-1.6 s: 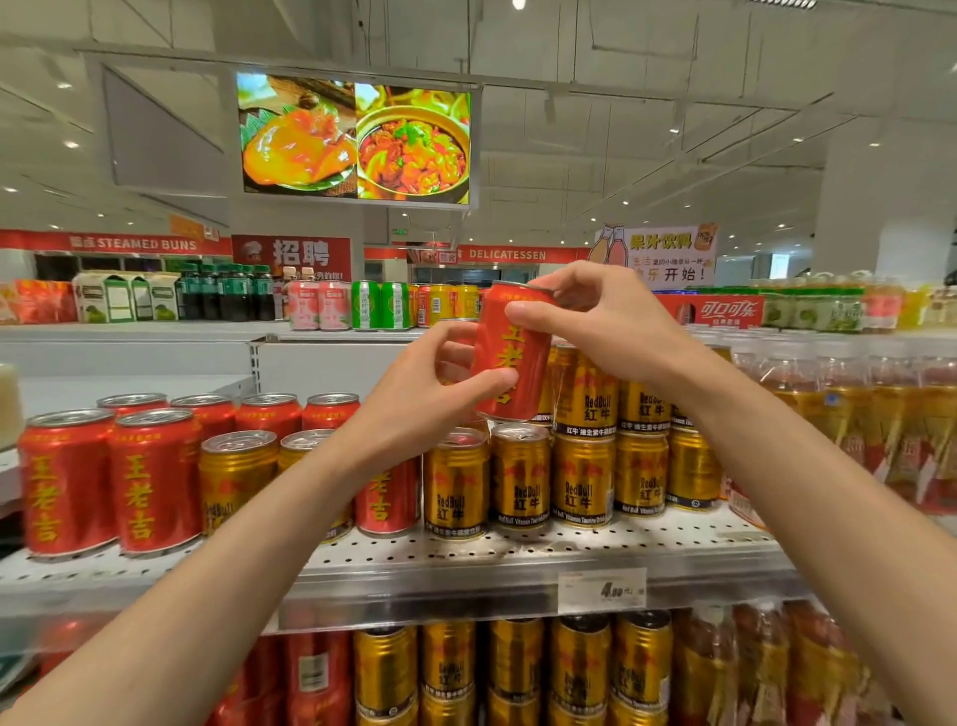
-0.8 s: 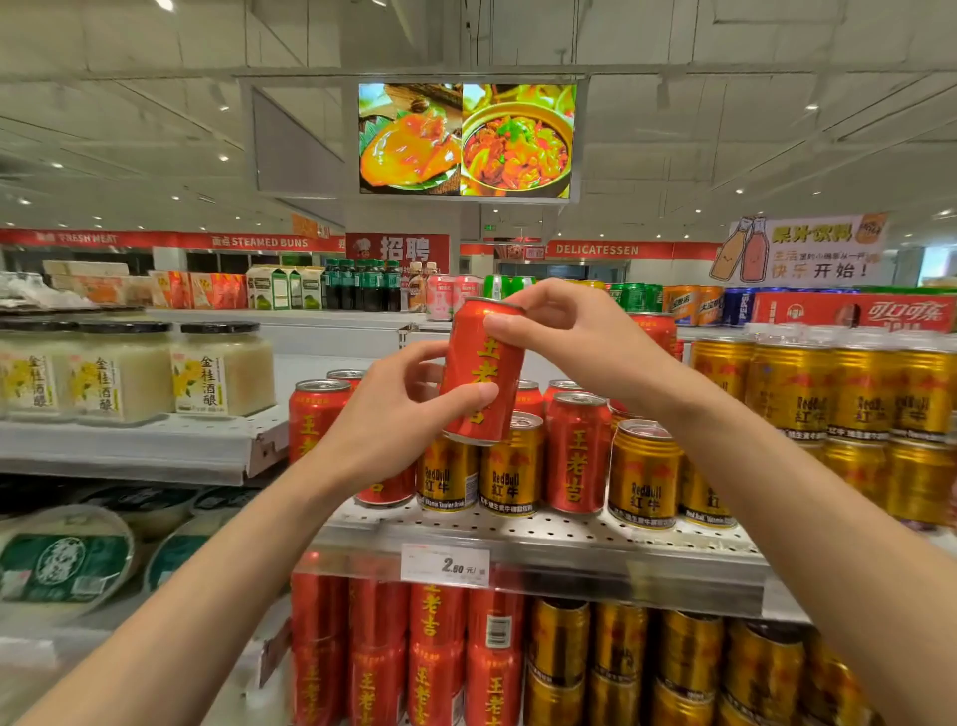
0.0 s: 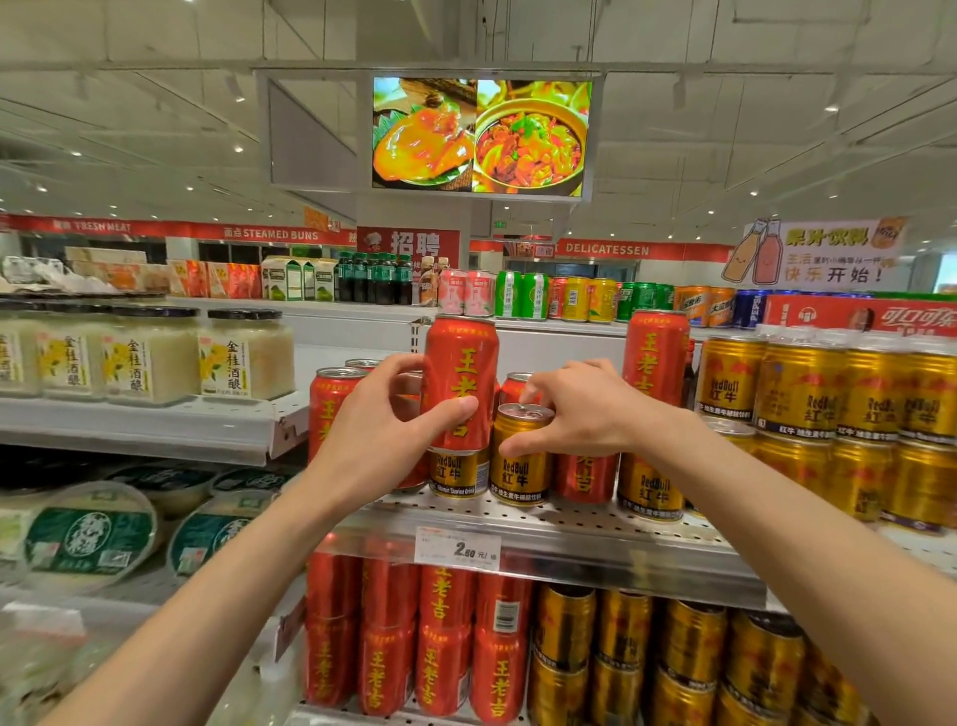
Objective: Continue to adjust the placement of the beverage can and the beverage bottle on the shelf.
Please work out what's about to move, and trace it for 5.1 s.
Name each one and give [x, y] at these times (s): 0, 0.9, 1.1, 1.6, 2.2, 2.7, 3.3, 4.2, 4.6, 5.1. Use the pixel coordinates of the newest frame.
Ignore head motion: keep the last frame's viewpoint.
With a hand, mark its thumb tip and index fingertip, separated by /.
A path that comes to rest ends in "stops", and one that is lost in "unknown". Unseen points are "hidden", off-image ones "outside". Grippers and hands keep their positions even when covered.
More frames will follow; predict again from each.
red Wanglaoji can: [459, 383] [504, 432] [530, 453] [535, 459] [535, 449] stops
gold Red Bull can: [522, 455] [580, 444] [609, 458] [620, 470] [619, 472] [614, 470] [638, 461] [858, 365] [780, 364] [733, 387]
left hand: [475, 397]/[442, 357] [521, 452]/[482, 402] [552, 475]/[506, 416] [566, 489]/[502, 373] [553, 467]/[516, 369] [545, 467]/[537, 431] [606, 485]/[606, 452] [774, 436]/[751, 398] [725, 438]/[707, 417] [694, 448]/[687, 418]
right hand: [493, 446]/[523, 407] [562, 415]/[565, 372] [592, 436]/[592, 392] [605, 446]/[606, 398] [602, 447]/[605, 399] [612, 442]/[611, 395] [657, 433]/[644, 392] [869, 327]/[850, 304] [785, 336]/[771, 308] [733, 359]/[730, 339]

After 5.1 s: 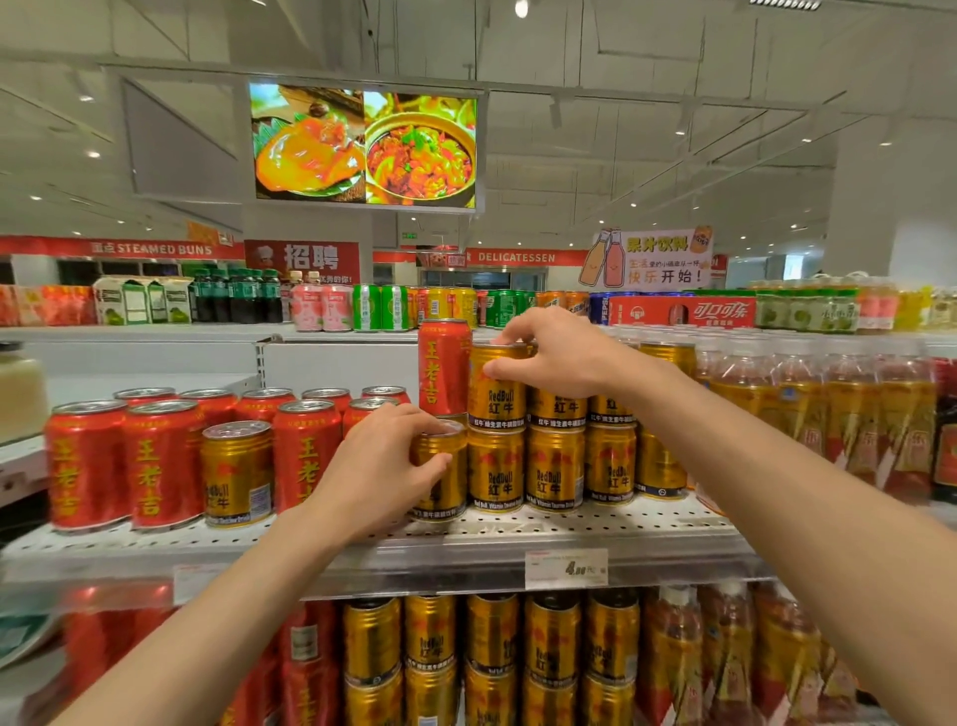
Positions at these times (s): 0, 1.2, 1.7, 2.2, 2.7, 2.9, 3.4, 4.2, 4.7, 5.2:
red Wanglaoji can: [444, 368] [444, 368] [445, 368] [443, 366] [412, 325] [438, 344] [500, 514] [234, 587] [288, 487] [302, 489]
left hand: [452, 448]/[452, 420] [397, 368]/[389, 355] [362, 385]/[353, 382] [359, 386]/[352, 376] [401, 369]/[377, 320] [426, 393]/[411, 344] [475, 572]/[449, 497] [121, 625]/[153, 548] [172, 458]/[200, 445] [256, 454]/[248, 415]
right hand: [479, 362]/[493, 342] [468, 331]/[481, 325] [414, 341]/[448, 325] [417, 340]/[437, 304] [408, 282]/[432, 256] [450, 297]/[476, 281] [542, 484]/[540, 444] [226, 574]/[269, 534] [277, 443]/[309, 429] [291, 438]/[307, 423]

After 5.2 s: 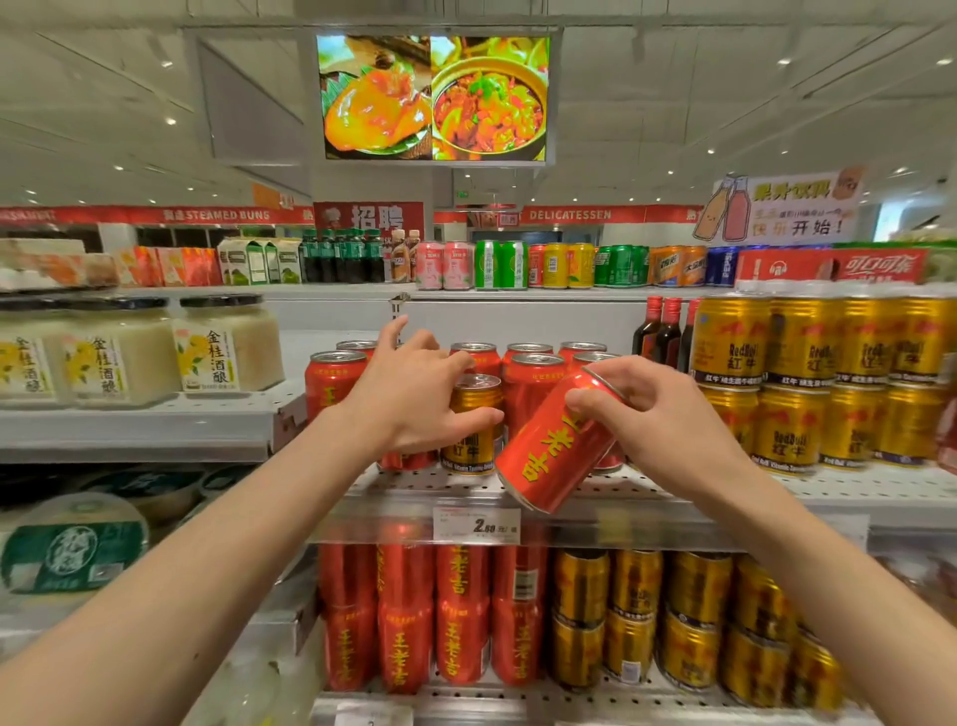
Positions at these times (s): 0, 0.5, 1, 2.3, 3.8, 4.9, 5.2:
red Wanglaoji can: [559, 440] [577, 437] [498, 407] [467, 403] stops
gold Red Bull can: [471, 424] [474, 418] [387, 424] [380, 466] [715, 341] [685, 341] [685, 340]
left hand: [505, 405]/[467, 367] [504, 401]/[477, 358] [408, 404]/[395, 351] [395, 441]/[384, 402] [748, 301]/[703, 289] [715, 327]/[672, 287] [714, 331]/[668, 276]
right hand: [572, 388]/[575, 374] [587, 384]/[591, 368] [482, 383]/[495, 331] [533, 405]/[540, 361] [797, 465]/[797, 470] [781, 462]/[781, 471] [782, 463]/[781, 471]

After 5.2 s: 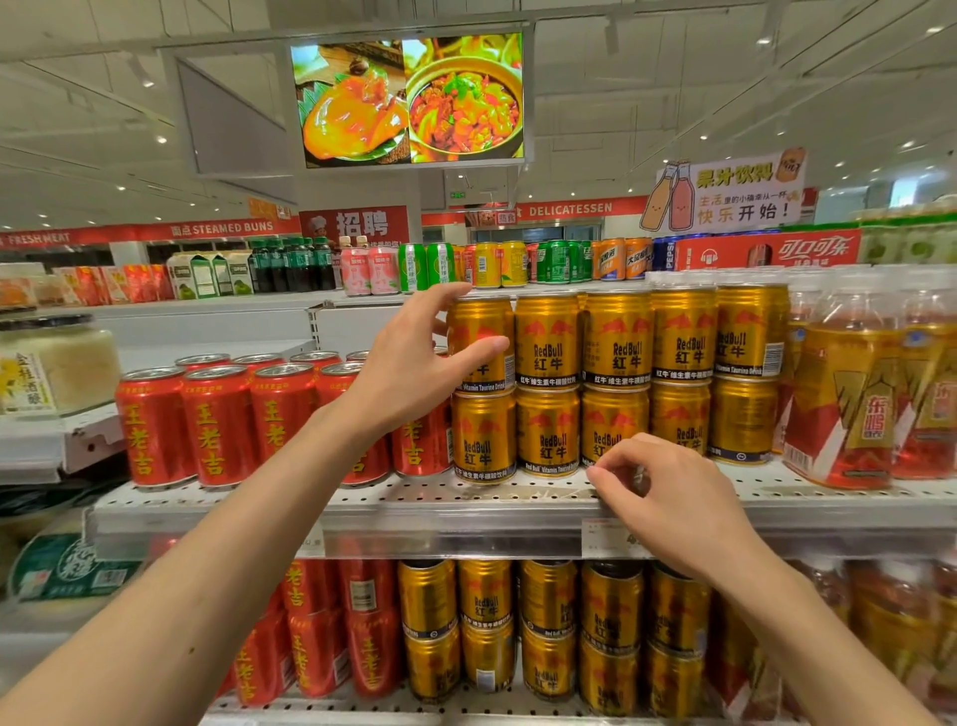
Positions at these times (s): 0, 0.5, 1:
left hand: [500, 333]/[471, 278] [505, 402]/[466, 273] [504, 423]/[462, 278]

